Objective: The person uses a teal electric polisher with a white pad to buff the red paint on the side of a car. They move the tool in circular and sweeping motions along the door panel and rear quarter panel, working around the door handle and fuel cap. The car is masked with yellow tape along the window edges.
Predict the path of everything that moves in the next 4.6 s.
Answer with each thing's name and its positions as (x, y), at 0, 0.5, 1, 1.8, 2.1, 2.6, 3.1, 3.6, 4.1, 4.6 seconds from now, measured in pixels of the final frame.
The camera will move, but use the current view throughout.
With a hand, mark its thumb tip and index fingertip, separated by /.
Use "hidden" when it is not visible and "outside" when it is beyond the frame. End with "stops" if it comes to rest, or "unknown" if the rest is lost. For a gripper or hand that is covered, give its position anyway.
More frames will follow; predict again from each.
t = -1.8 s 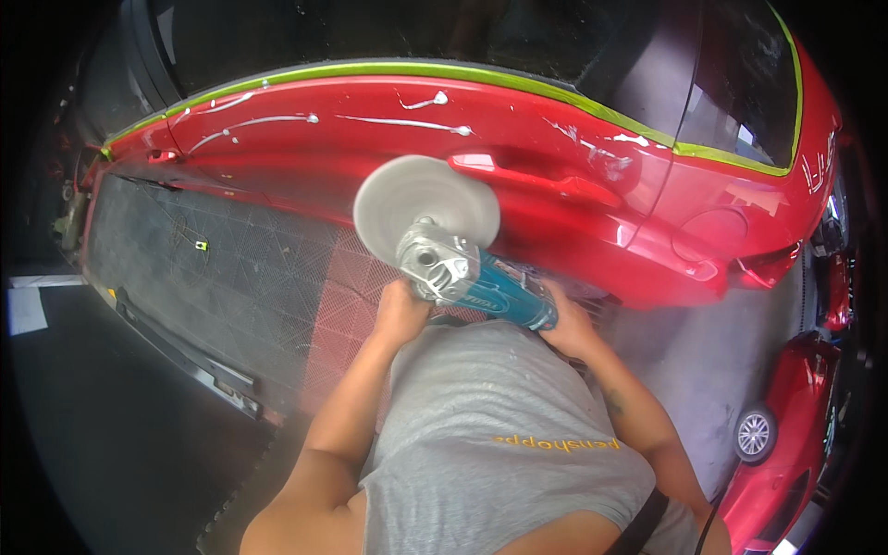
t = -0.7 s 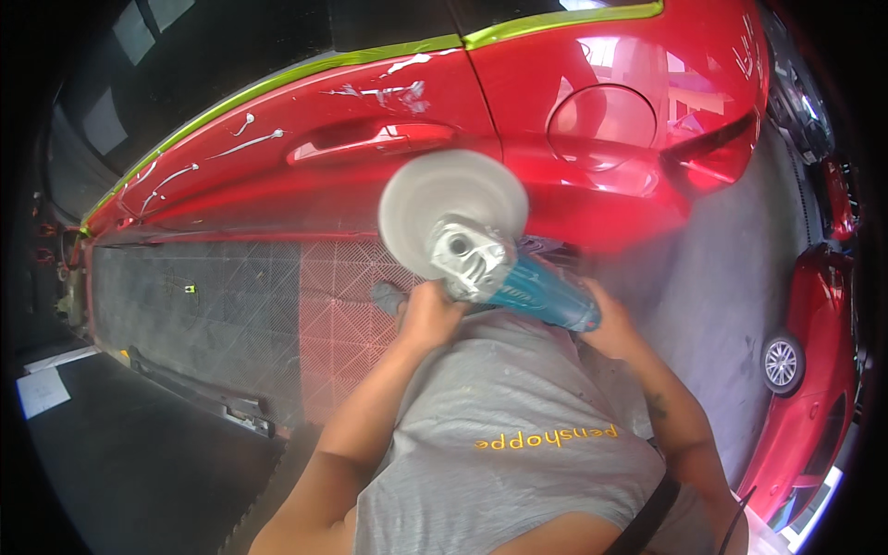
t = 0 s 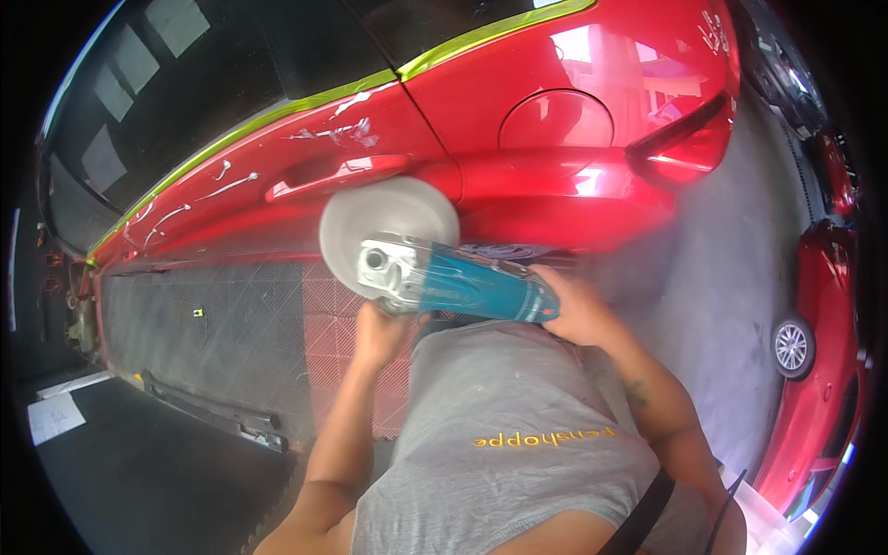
teal electric polisher with white pad: (419, 271) (532, 251) (525, 248) (466, 264) (580, 258) (470, 262) (542, 268) (570, 258) (645, 267) (532, 257)
left hand: (414, 312)/(411, 300) (516, 288)/(508, 276) (508, 285)/(499, 277) (457, 306)/(452, 293) (569, 303)/(551, 297) (455, 300)/(445, 292) (539, 310)/(522, 302) (565, 313)/(550, 299) (649, 313)/(632, 306) (516, 304)/(503, 297)
right hand: (542, 320)/(534, 265) (619, 321)/(626, 274) (608, 317)/(618, 272) (566, 324)/(571, 280) (618, 346)/(632, 307) (546, 328)/(558, 288) (583, 338)/(596, 305) (582, 358)/(596, 322) (623, 368)/(630, 347) (583, 342)/(601, 301)

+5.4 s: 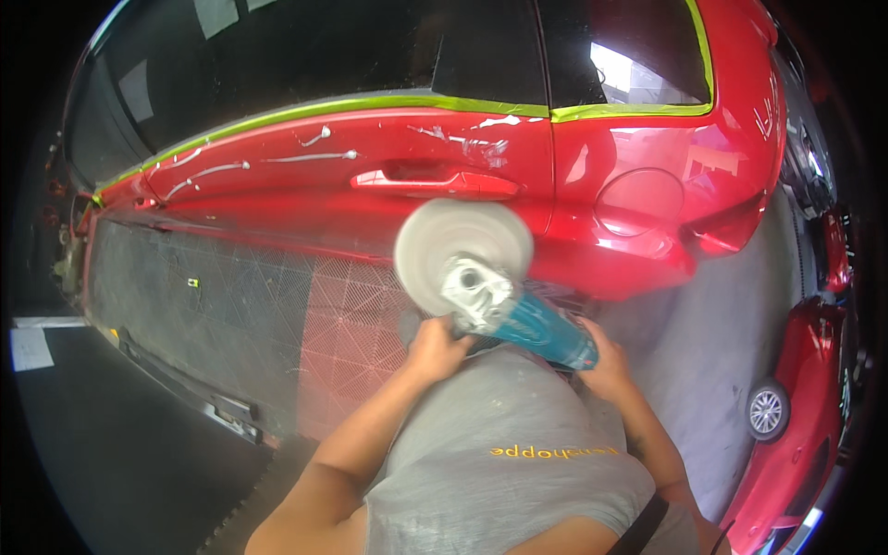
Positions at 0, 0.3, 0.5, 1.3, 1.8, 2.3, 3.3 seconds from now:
teal electric polisher with white pad: (488, 293) (561, 286) (567, 286) (427, 271) (450, 262) (459, 284) (469, 280)
left hand: (469, 337)/(464, 326) (543, 331)/(533, 324) (543, 330)/(532, 319) (413, 315)/(408, 307) (427, 309)/(424, 302) (445, 329)/(438, 320) (455, 326)/(448, 318)
right hand: (576, 362)/(581, 317) (626, 360)/(637, 319) (621, 361)/(635, 322) (528, 318)/(523, 274) (550, 322)/(548, 275) (553, 345)/(551, 302) (569, 346)/(563, 299)

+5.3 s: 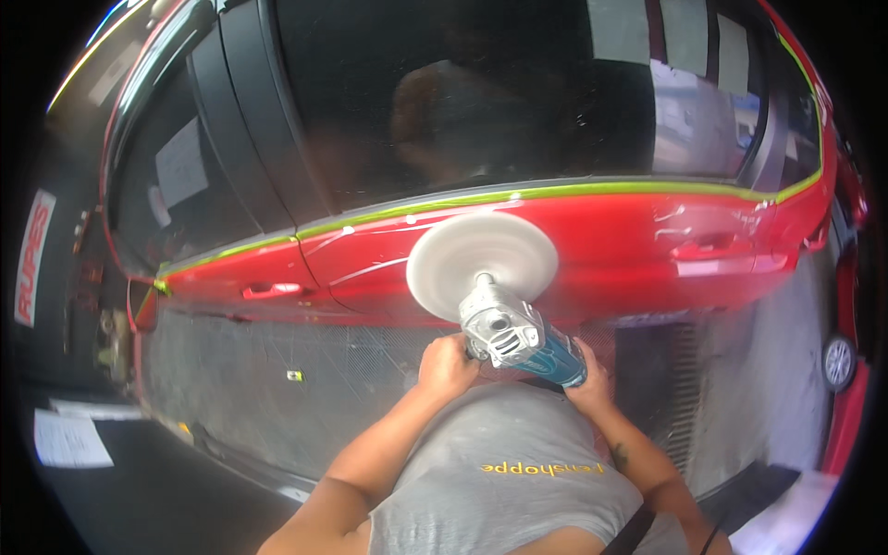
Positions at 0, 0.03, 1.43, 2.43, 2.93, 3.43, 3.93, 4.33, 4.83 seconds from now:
teal electric polisher with white pad: (499, 314) (484, 315) (423, 295) (472, 274) (319, 281) (258, 279) (265, 279) (272, 265) (375, 261)
left hand: (472, 356)/(471, 349) (457, 355)/(456, 348) (340, 371)/(353, 312) (384, 360)/(398, 285) (263, 353)/(270, 298) (205, 332)/(207, 283) (210, 338)/(209, 286) (219, 325)/(213, 268) (283, 340)/(277, 263)
right hand: (561, 377)/(575, 337) (546, 377)/(561, 338) (408, 326)/(419, 309) (460, 284)/(482, 273) (279, 301)/(306, 286) (222, 304)/(237, 283) (225, 308)/(241, 287) (234, 300)/(256, 267) (318, 319)/(346, 263)

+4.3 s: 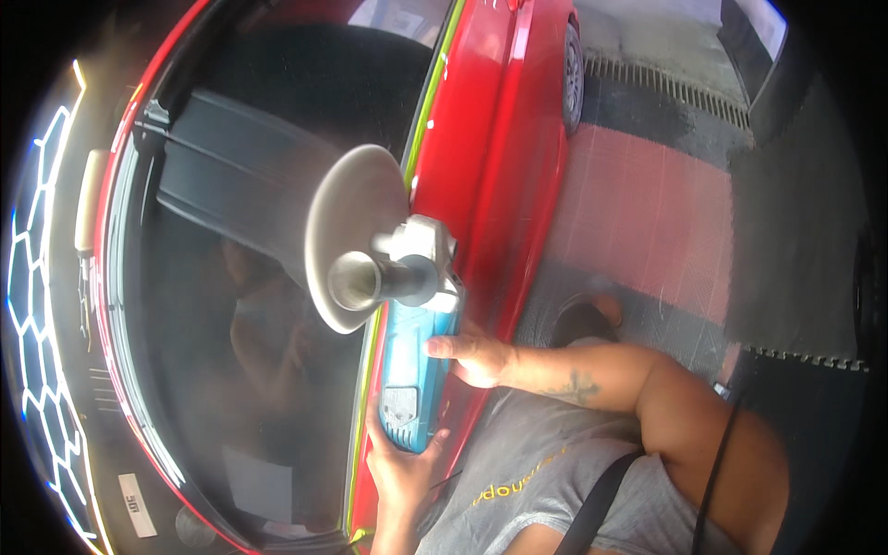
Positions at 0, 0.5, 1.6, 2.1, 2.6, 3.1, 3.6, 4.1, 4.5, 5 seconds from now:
teal electric polisher with white pad: (409, 294) (455, 133) (425, 274) (441, 210) (492, 43) (477, 119) (427, 271) (433, 250) (475, 102) (471, 142)
left hand: (446, 433)/(373, 395) (502, 295)/(412, 245) (472, 419)/(391, 384) (483, 364)/(399, 327) (528, 178)/(442, 128) (514, 276)/(425, 231) (472, 417)/(392, 382) (488, 401)/(413, 365) (545, 240)/(461, 211) (536, 284)/(457, 254)
right hand: (427, 347)/(402, 323) (492, 164)/(447, 163) (457, 338)/(423, 312) (472, 256)/(433, 242) (523, 61)/(473, 74) (509, 149)/(457, 152) (458, 335)/(423, 313) (457, 295)/(432, 277) (496, 111)/(472, 120) (488, 150)/(467, 149)

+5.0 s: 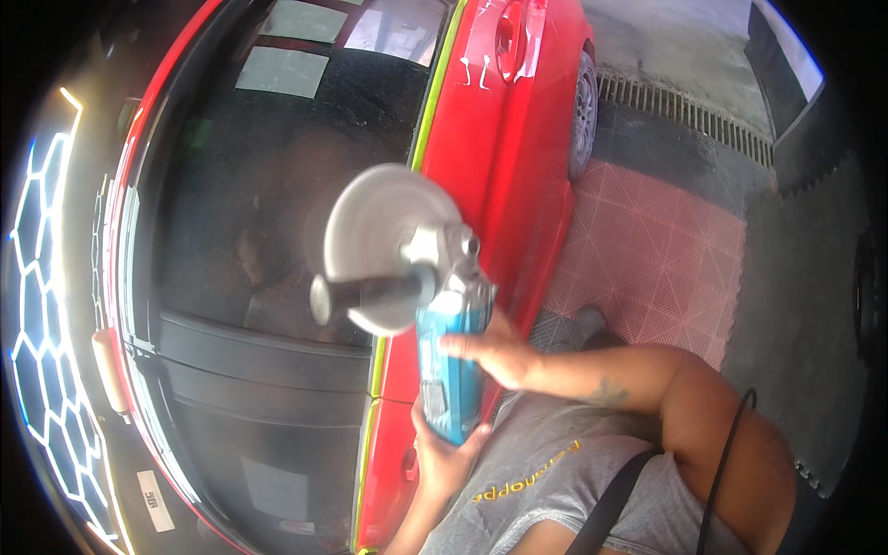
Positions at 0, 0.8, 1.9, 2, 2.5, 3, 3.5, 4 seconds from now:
teal electric polisher with white pad: (437, 293) (415, 363) (431, 399) (408, 427) (413, 428) (428, 412) (461, 351) (461, 316)
left hand: (489, 427)/(425, 393) (477, 469)/(420, 439) (451, 494)/(409, 462) (430, 517)/(388, 484) (408, 520)/(370, 484) (443, 501)/(409, 470) (480, 447)/(442, 414) (489, 423)/(449, 392)
right hand: (440, 345)/(429, 313) (424, 415)/(413, 385) (450, 417)/(429, 408) (419, 459)/(405, 441) (428, 463)/(403, 448) (430, 443)/(423, 426) (463, 371)/(465, 348) (457, 335)/(491, 298)

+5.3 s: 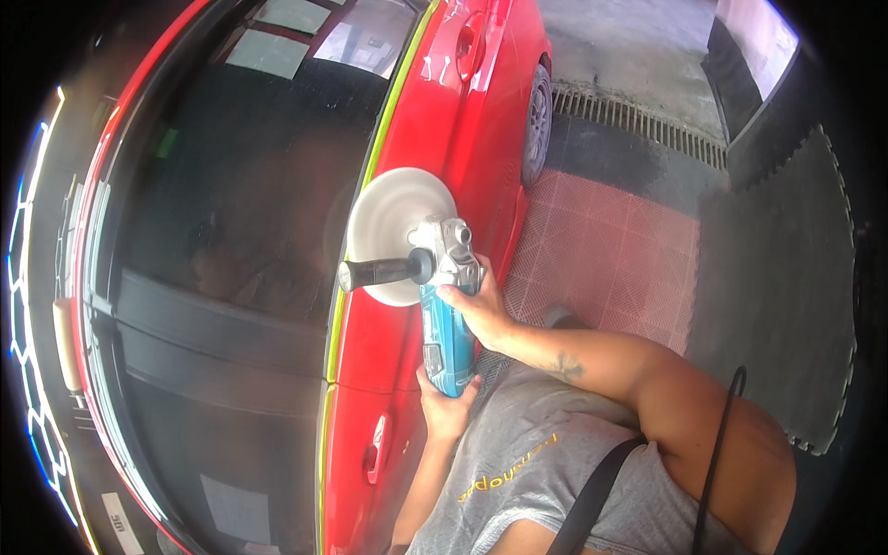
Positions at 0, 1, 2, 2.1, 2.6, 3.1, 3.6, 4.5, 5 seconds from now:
teal electric polisher with white pad: (433, 272) (446, 232) (463, 218) (469, 188) (467, 191) (463, 196) (440, 272) (452, 226) (464, 187)
left hand: (477, 378)/(437, 359) (497, 347)/(453, 332) (512, 326)/(459, 308) (518, 297)/(464, 280) (518, 302)/(463, 283) (508, 312)/(453, 291) (478, 386)/(428, 361) (498, 341)/(443, 318) (507, 300)/(450, 280)
right hand: (439, 290)/(460, 256) (454, 245)/(472, 217) (482, 211)/(476, 200) (488, 173)/(479, 171) (486, 171)/(477, 173) (482, 180)/(473, 182) (450, 281)/(463, 251) (465, 231)/(477, 207) (478, 179)/(476, 172)

